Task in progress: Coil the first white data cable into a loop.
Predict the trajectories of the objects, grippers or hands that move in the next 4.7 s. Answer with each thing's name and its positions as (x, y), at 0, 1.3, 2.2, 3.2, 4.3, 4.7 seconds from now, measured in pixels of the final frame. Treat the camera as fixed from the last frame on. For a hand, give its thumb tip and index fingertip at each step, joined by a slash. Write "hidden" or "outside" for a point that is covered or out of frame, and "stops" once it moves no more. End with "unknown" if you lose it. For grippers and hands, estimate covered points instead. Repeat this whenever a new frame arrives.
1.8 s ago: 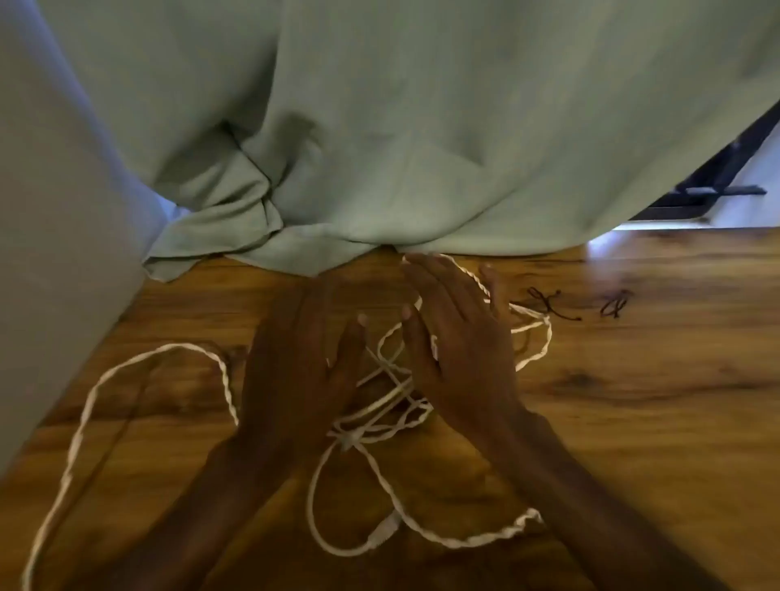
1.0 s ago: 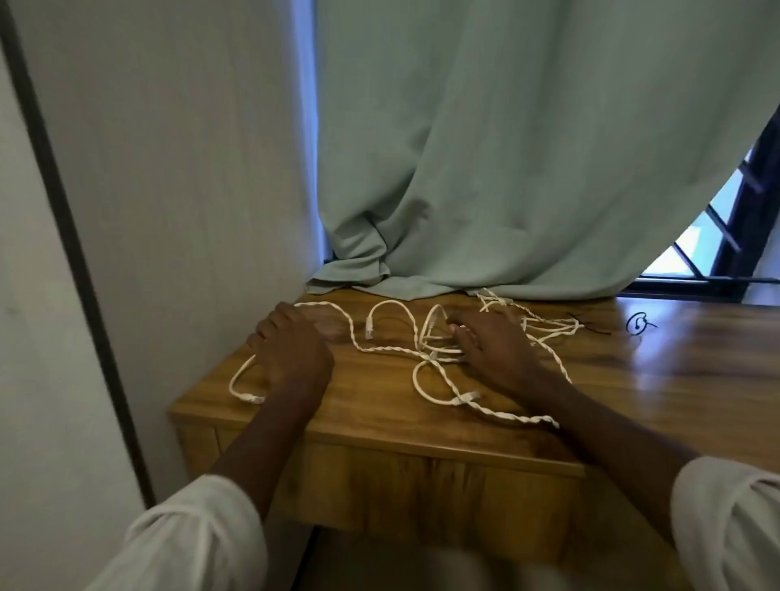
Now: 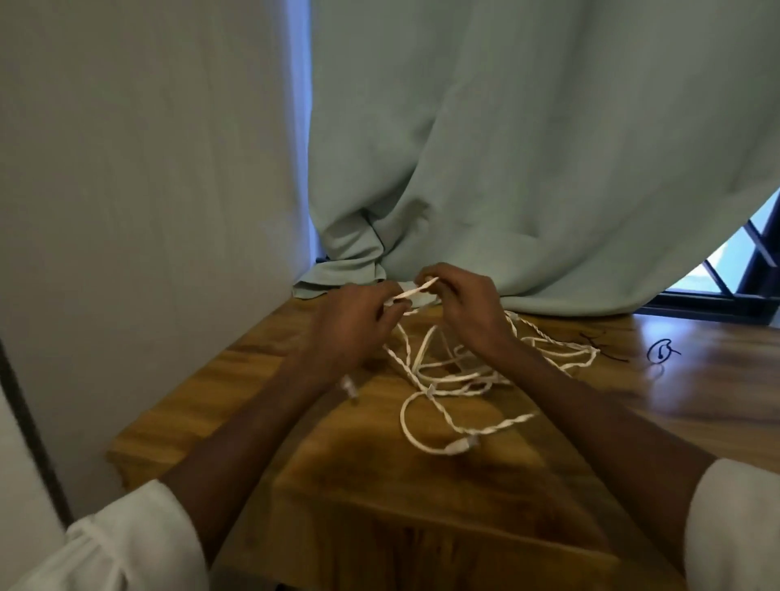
white twisted data cable: (412, 292) (447, 282) (547, 259) (473, 262) (478, 263) (428, 255)
left hand: (404, 297)/(400, 300) (434, 226)/(437, 209) (403, 249)/(401, 267) (459, 250)/(464, 255) (468, 240)/(484, 247) (423, 227)/(441, 231)
right hand: (438, 279)/(419, 274) (467, 302)/(456, 299) (703, 174)/(709, 159) (484, 267)/(477, 282) (491, 254)/(485, 273) (442, 308)/(446, 314)

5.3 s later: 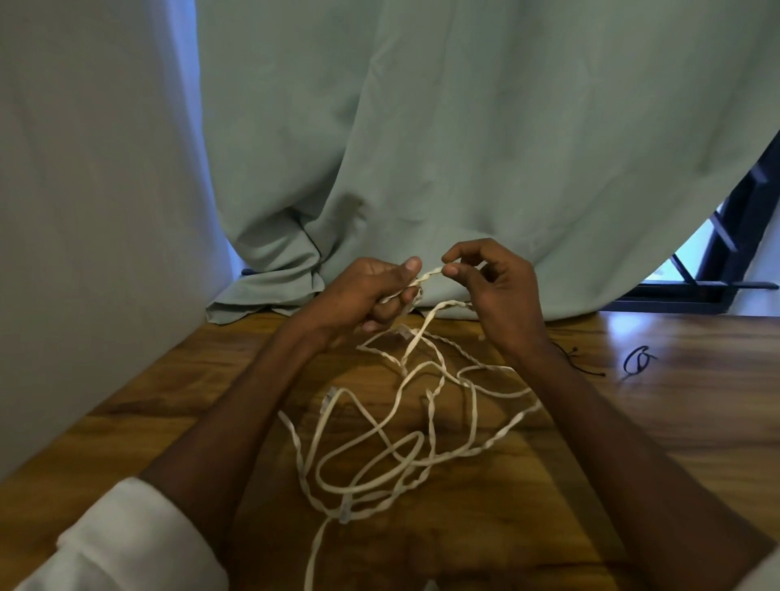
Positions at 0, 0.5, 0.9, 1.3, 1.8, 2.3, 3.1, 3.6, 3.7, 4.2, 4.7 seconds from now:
white twisted data cable: (417, 283) (366, 266) (394, 247) (340, 246) (351, 285) (398, 310) (389, 292) (357, 280) (364, 263) (380, 291) (422, 273)
left hand: (411, 253)/(406, 298) (342, 230)/(360, 228) (406, 259)/(393, 265) (349, 243)/(339, 256) (316, 246)/(317, 264) (365, 263)/(378, 284) (375, 271)/(402, 278) (343, 254)/(351, 260) (348, 249)/(356, 263) (388, 262)/(402, 277) (407, 262)/(426, 282)
right hand: (450, 265)/(446, 261) (389, 337)/(381, 334) (393, 329)/(381, 298) (414, 317)/(425, 296) (398, 319)/(383, 309) (465, 305)/(465, 290) (446, 273)/(438, 300) (459, 284)/(452, 288) (486, 283)/(497, 276) (433, 289)/(429, 246) (433, 292)/(420, 270)

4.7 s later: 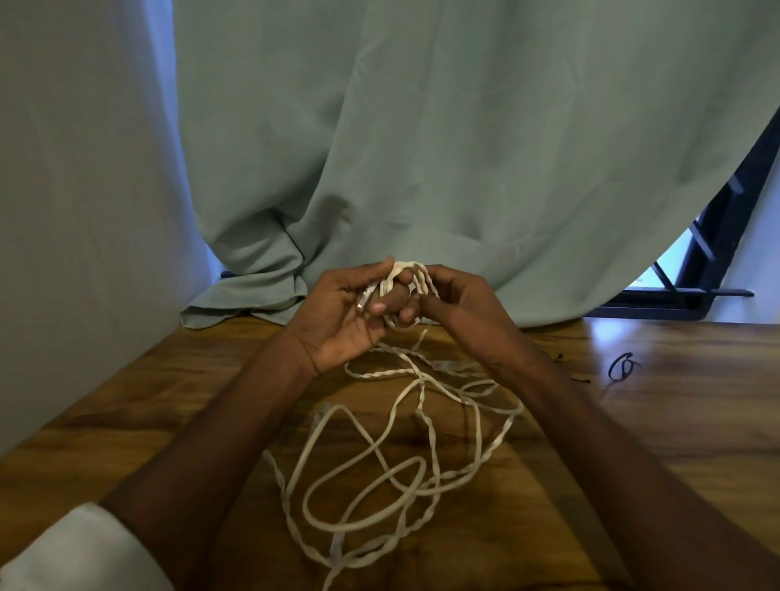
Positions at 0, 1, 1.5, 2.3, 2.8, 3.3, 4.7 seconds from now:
white twisted data cable: (406, 278) (428, 289) (292, 250) (385, 297) (387, 310) (402, 284) (390, 297)
left hand: (390, 266)/(410, 287) (397, 267)/(409, 264) (270, 227)/(274, 218) (393, 275)/(418, 304) (386, 292)/(426, 300) (381, 244)/(390, 270) (392, 253)/(404, 312)
right hand: (418, 297)/(405, 274) (418, 293)/(408, 281) (411, 297)/(394, 286) (418, 278)/(410, 275) (427, 272)/(409, 270) (412, 291)/(401, 281) (414, 273)/(417, 272)

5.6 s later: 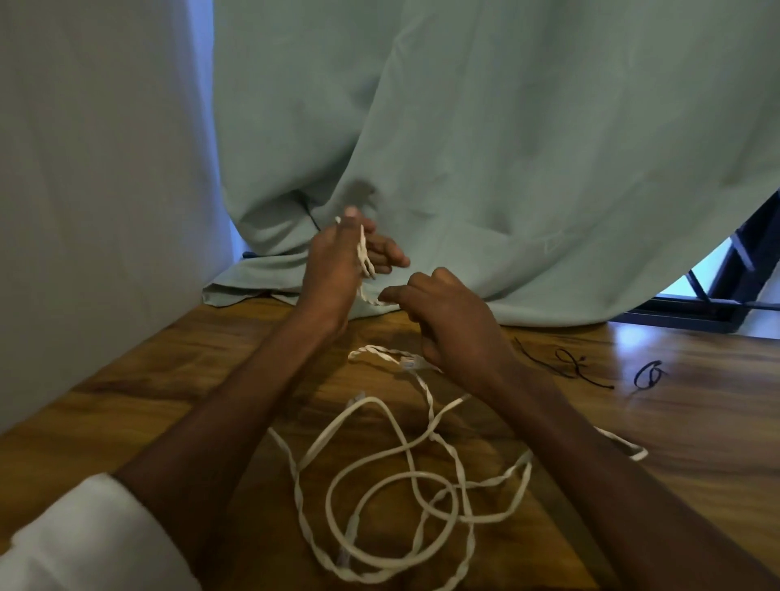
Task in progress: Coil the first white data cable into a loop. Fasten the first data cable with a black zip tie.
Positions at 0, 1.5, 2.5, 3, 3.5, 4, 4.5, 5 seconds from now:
white twisted data cable: (364, 258) (439, 300) (438, 319) (466, 313) (520, 319) (464, 326) (488, 286) (491, 303)
white twisted data cable: (464, 486) (464, 486) (464, 486) (464, 486) (464, 486) (445, 474) (430, 463) (430, 463)
smooth white cable: (388, 485) (388, 485) (388, 485) (388, 485) (388, 485) (381, 466) stops
black zip tie: (557, 362) (557, 362) (557, 362) (557, 362) hidden hidden hidden (539, 359)
left hand: (349, 211)/(378, 232) (414, 268)/(438, 287) (428, 274)/(434, 303) (479, 297)/(481, 321) (526, 277)/(535, 304) (451, 293)/(460, 321) (460, 247)/(482, 283) (465, 267)/(489, 304)
right hand: (413, 323)/(377, 290) (457, 286)/(441, 267) (455, 288)/(443, 286) (491, 277)/(491, 285) (535, 278)/(537, 287) (494, 392)/(515, 392) (475, 352)/(471, 353) (549, 354)/(557, 347)

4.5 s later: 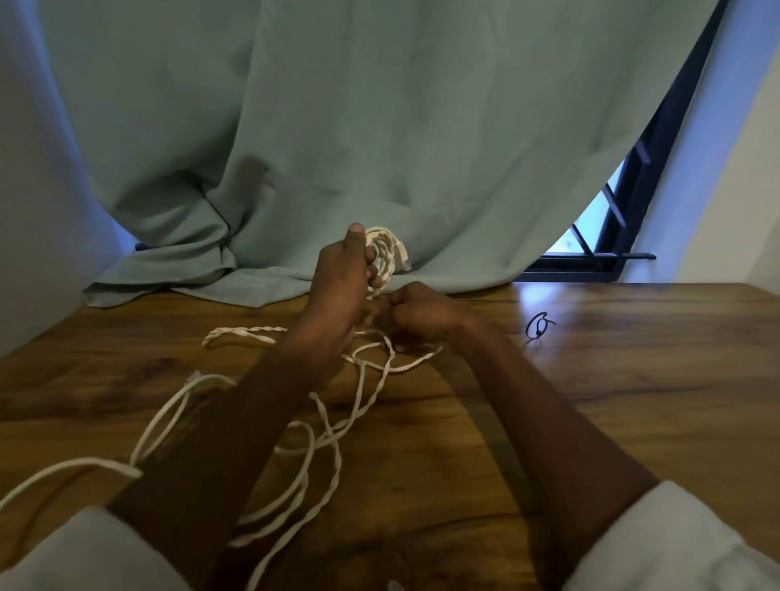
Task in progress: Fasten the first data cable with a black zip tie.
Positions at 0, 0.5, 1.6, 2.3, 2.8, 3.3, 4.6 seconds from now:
white twisted data cable: (383, 258) (387, 275) (357, 247) (319, 254) (329, 255) (348, 261) (360, 271)
black zip tie: hidden (444, 323) (417, 260) (357, 286) (355, 260) (355, 288) (346, 253)
left hand: (352, 222)/(376, 256) (359, 241)/(384, 276) (314, 207)/(343, 242) (282, 219)/(311, 256) (299, 224)/(327, 260) (320, 233)/(339, 272) (338, 240)/(349, 282)
right hand: (382, 324)/(378, 325) (453, 317)/(461, 310) (428, 268)/(426, 271) (367, 294)/(367, 284) (366, 262)/(360, 261) (357, 276)/(347, 281) (346, 281)/(344, 285)

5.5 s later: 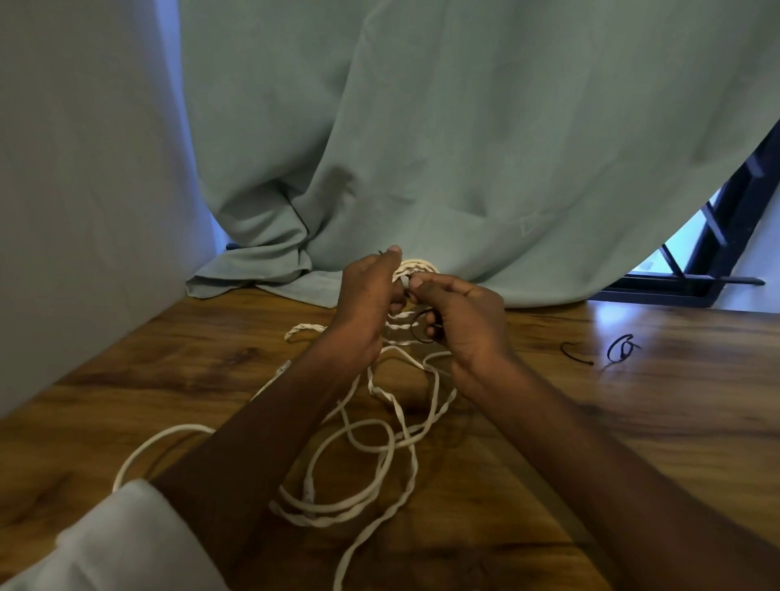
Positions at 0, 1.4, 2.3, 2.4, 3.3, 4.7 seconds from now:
white twisted data cable: (414, 283) (341, 276) (399, 270) (403, 270) (372, 269) (381, 279)
black zip tie: (417, 319) (377, 254) (435, 325) (437, 315) (428, 255) (426, 296)
left hand: (400, 249)/(405, 269) (320, 235)/(325, 242) (425, 252)/(428, 252) (430, 253)/(432, 254) (362, 226)/(370, 225) (374, 236)/(384, 238)
right hand: (416, 288)/(412, 284) (445, 244)/(440, 231) (455, 257)/(460, 243) (453, 256)/(458, 242) (506, 235)/(513, 227) (469, 256)/(461, 251)

